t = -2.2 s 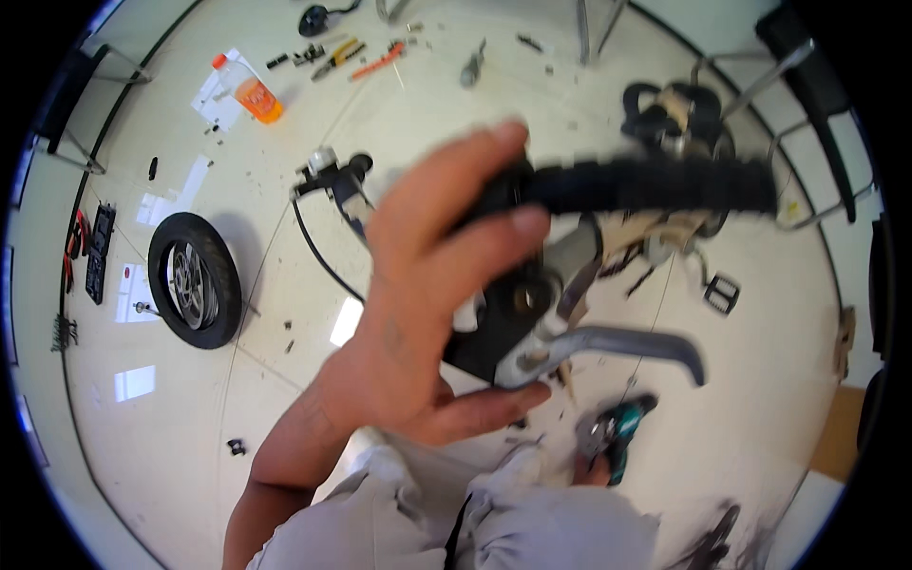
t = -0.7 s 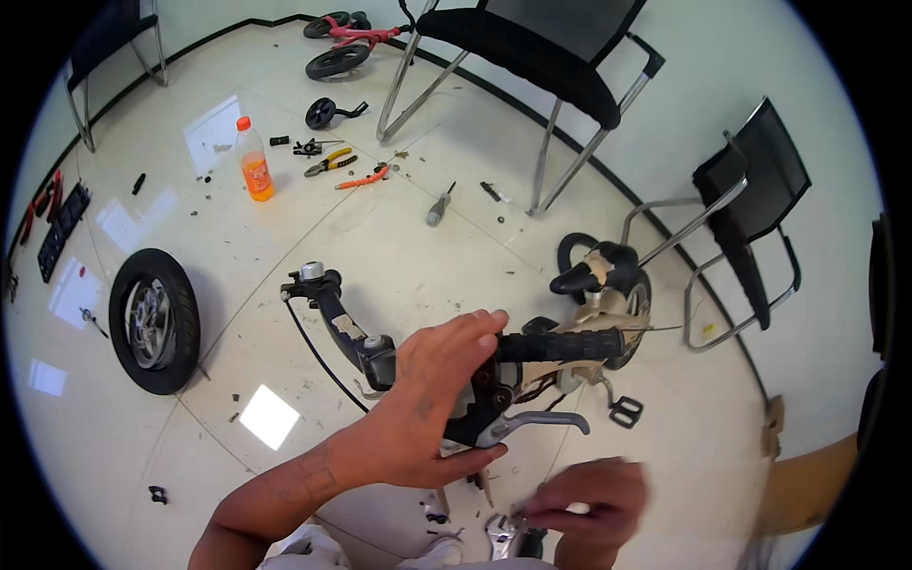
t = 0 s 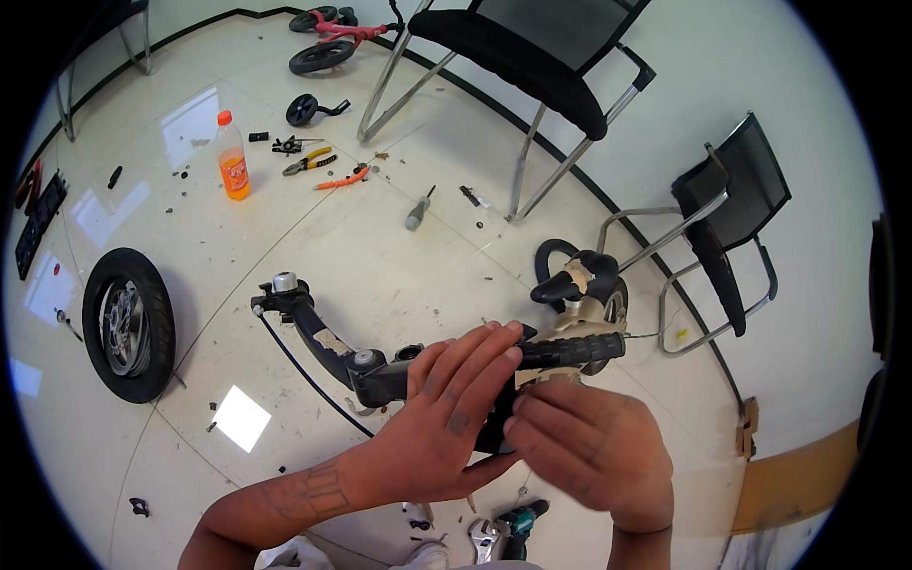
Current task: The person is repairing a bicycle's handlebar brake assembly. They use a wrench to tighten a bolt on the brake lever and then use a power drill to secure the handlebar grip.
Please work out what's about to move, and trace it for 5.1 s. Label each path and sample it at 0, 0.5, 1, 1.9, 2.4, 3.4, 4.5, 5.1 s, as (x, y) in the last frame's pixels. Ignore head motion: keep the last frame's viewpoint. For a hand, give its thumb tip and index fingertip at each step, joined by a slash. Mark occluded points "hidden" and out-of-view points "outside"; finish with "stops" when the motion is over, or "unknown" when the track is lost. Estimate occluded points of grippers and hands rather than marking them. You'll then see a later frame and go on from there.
beige children's bicycle with black handlebar: (524, 368) (525, 368) (531, 383) (506, 401) (492, 400) (484, 405) (492, 404) (492, 398)
silver brake lever: hidden hidden (547, 414) (340, 504) (281, 485) (270, 490) (311, 497) (312, 500)
left hand: (510, 449)/(514, 350) (507, 448)/(522, 348) (494, 450)/(510, 404) (345, 452)/(312, 438) (305, 441)/(271, 416) (310, 448)/(259, 406) (330, 467)/(294, 429) (333, 468)/(292, 428)
right hand: (532, 448)/(516, 432) (532, 443)/(523, 424) (664, 447)/(687, 414) (433, 508)/(431, 493) (415, 481)/(413, 472) (391, 531)/(387, 513) (353, 453)/(390, 434) (351, 450)/(391, 436)

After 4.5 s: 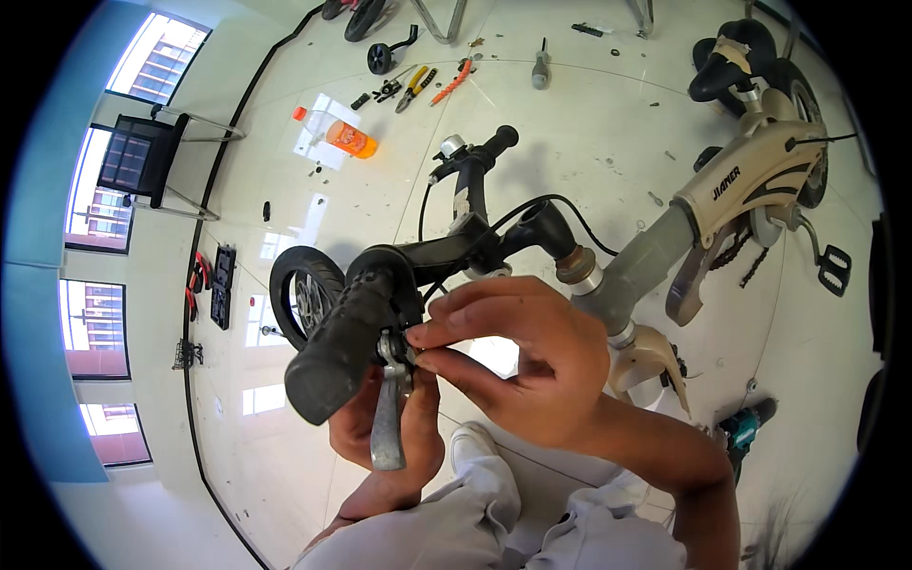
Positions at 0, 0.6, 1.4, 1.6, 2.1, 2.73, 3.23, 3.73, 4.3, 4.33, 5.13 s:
beige children's bicycle with black handlebar: (653, 254) (650, 243) (652, 246) (651, 246) (652, 246) (652, 248) (652, 250) (660, 248) (734, 203) (725, 217) (682, 238)
silver brake lever: (389, 413) (388, 416) (384, 414) (384, 415) (386, 416) (391, 415) (393, 413) (417, 413) (695, 169) (698, 170) hidden
left hand: (427, 376)/(359, 337) (428, 377)/(359, 336) (424, 380)/(358, 336) (421, 378)/(357, 338) (431, 375)/(360, 343) (428, 376)/(364, 342) (428, 377)/(369, 343) (449, 374)/(381, 330) (627, 268)/(647, 143) (630, 271)/(629, 125) (655, 251)/(603, 44)
right hand: (430, 356)/(440, 322) (425, 352)/(432, 326) (417, 364)/(420, 338) (414, 362)/(416, 342) (410, 346)/(419, 364) (420, 346)/(420, 353) (421, 349)/(420, 350) (427, 332)/(433, 356) (712, 213)/(666, 250) (743, 261)/(703, 287) (729, 445)/(746, 438)

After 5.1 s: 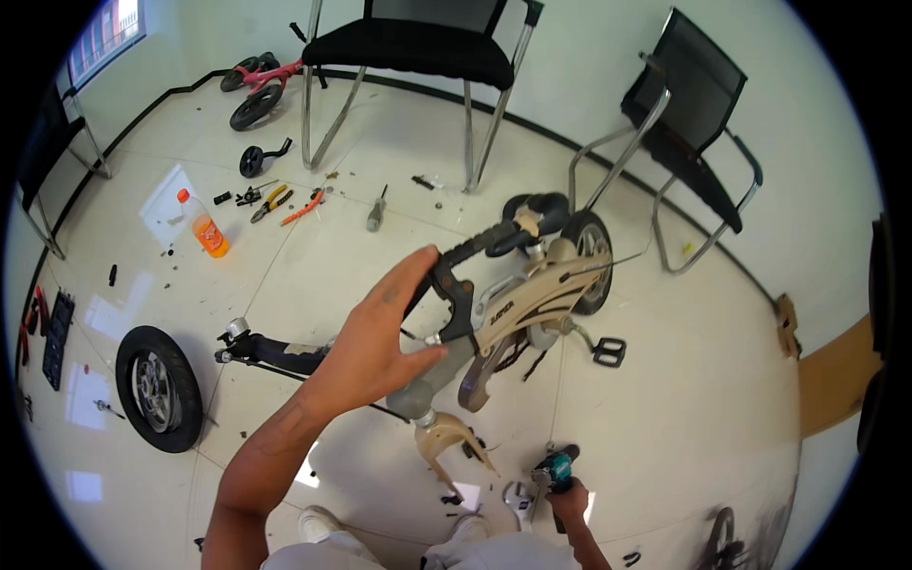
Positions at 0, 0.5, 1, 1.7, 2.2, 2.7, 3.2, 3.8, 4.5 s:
beige children's bicycle with black handlebar: (459, 349) (449, 317) (433, 318) (442, 314) (438, 319) (436, 323) (446, 318) (461, 328) (462, 363)
teal cordless drill: (556, 470) (696, 356) (634, 322) (640, 327) (659, 375) (620, 296) (547, 238) (508, 234) (467, 268)
silver brake lever: hidden hidden (462, 350) (469, 343) (464, 347) (462, 352) (471, 341) (478, 320) (486, 297)
left hand: (445, 357)/(433, 250) (471, 359)/(416, 266) (473, 372)/(410, 274) (473, 369)/(413, 272) (472, 368)/(413, 273) (475, 369)/(414, 273) (480, 352)/(422, 261) (467, 332)/(436, 272) (467, 345)/(418, 245)
right hand: (550, 493)/(565, 484) (648, 423)/(646, 356) (596, 399)/(580, 346) (597, 393)/(612, 332) (607, 448)/(639, 347) (589, 383)/(619, 311) (578, 323)/(589, 181) (605, 282)/(597, 183) (578, 240)/(570, 176)

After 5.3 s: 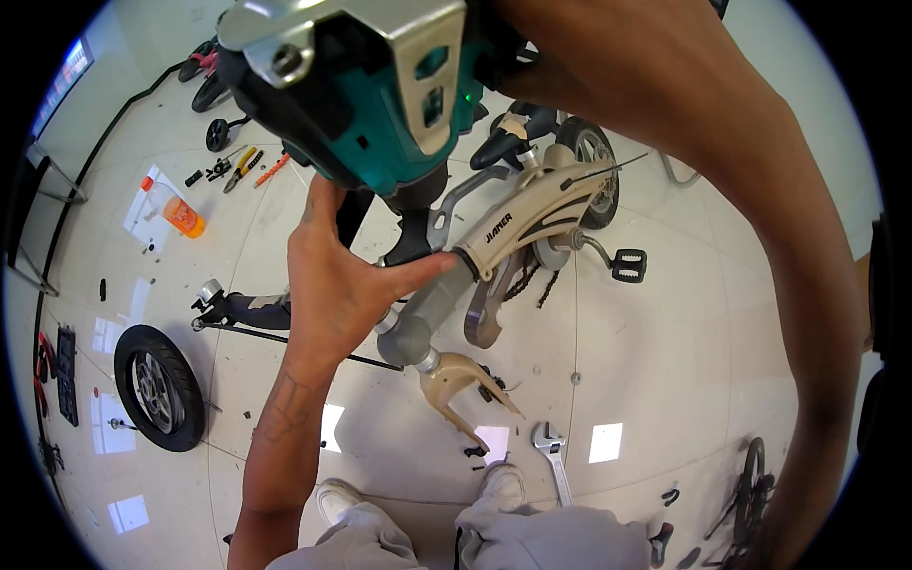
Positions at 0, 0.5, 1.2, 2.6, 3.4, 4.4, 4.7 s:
beige children's bicycle with black handlebar: (449, 288) (450, 290) (450, 284) (451, 284) (441, 305) (454, 277) (449, 272)
teal cordless drill: (370, 100) (375, 95) (399, 55) (399, 57) (33, 213) (613, 397) (594, 399)
silver brake lever: (463, 192) (468, 191) (464, 186) (441, 181) hidden (256, 423) (261, 413)
left hand: (449, 261)/(371, 163) (450, 261)/(373, 166) (388, 286)/(351, 197) (354, 259)/(342, 220) (324, 282)/(326, 266) (316, 465)/(232, 311) (321, 459)/(169, 357)
right hand: outside outside (463, 8)/outside (506, 56)/outside (340, 115)/(295, 60) (599, 404)/(600, 409) (581, 407)/(585, 409)

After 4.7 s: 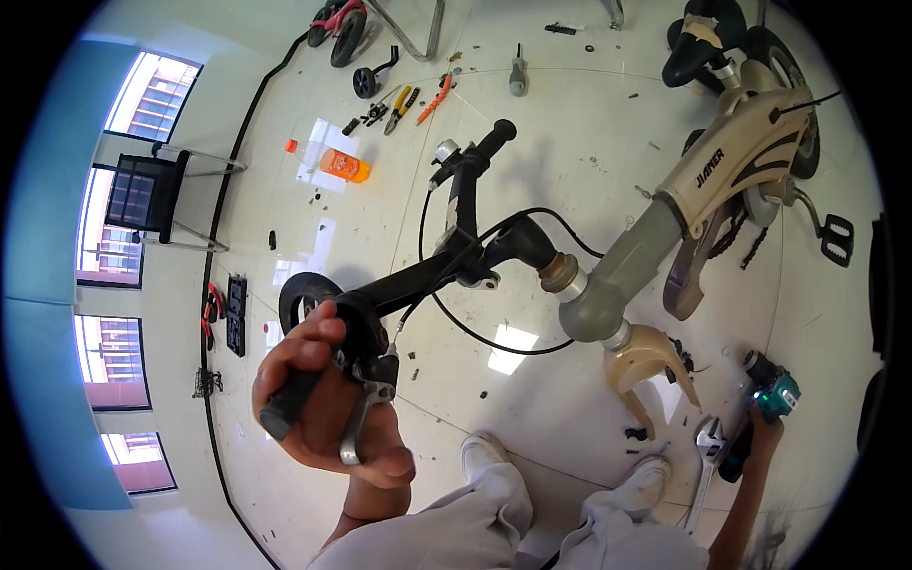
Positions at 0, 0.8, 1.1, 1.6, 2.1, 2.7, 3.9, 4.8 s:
beige children's bicycle with black handlebar: (641, 242) (636, 239) (636, 238) (639, 248) (638, 243) (627, 245) (621, 254) (601, 253)
silver brake lever: (356, 420) (346, 412) (347, 411) (349, 407) (346, 418) (352, 419) (659, 239) (698, 185)
left hand: (414, 483)/(260, 353) (386, 454)/(286, 381) (393, 466)/(283, 378) (407, 440)/(248, 372) (413, 437)/(328, 396) (408, 438)/(359, 396) (590, 259)/(534, 37) (543, 178)/(525, 23)
right hand: (756, 404)/(759, 405) (759, 402)/(768, 404) (765, 404)/(768, 410) (765, 404)/(769, 413) (766, 403)/(774, 409) (777, 400)/(798, 401) (825, 113)/(759, 158) (658, 38)/(640, 10)

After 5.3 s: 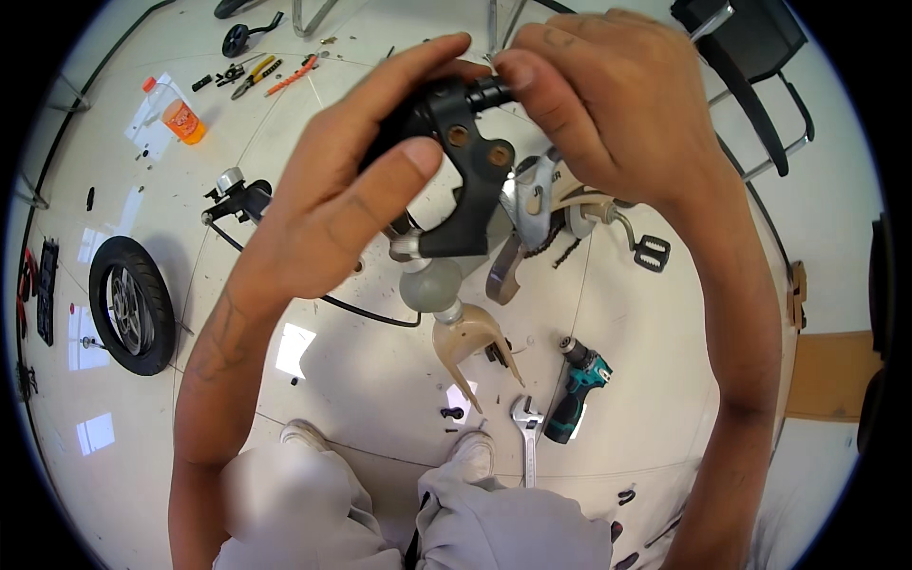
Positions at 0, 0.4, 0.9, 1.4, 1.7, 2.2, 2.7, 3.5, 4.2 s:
beige children's bicycle with black handlebar: (477, 235) (495, 249) (521, 240) (493, 233) (478, 231) (486, 224) (510, 234) (493, 218) (461, 210)
silver brake lever: (533, 197) (552, 177) (551, 198) (550, 215) (554, 216) (566, 179) (547, 193) (385, 399) (449, 383)
left hand: (427, 145)/(451, 49) (441, 90)/(466, 77) (439, 87)/(454, 65) (477, 116)/(469, 119) (460, 129)/(458, 117) (473, 118)/(467, 114) (446, 131)/(443, 115) (275, 302)/(354, 249) (315, 280)/(379, 241)
right hand: (523, 91)/(545, 78) (572, 197)/(583, 132) (567, 174)/(590, 140) (538, 129)/(546, 95) (531, 137)/(542, 106) (598, 218)/(605, 168) (556, 260)/(572, 134) (373, 438)/(377, 393) (476, 440)/(453, 355)

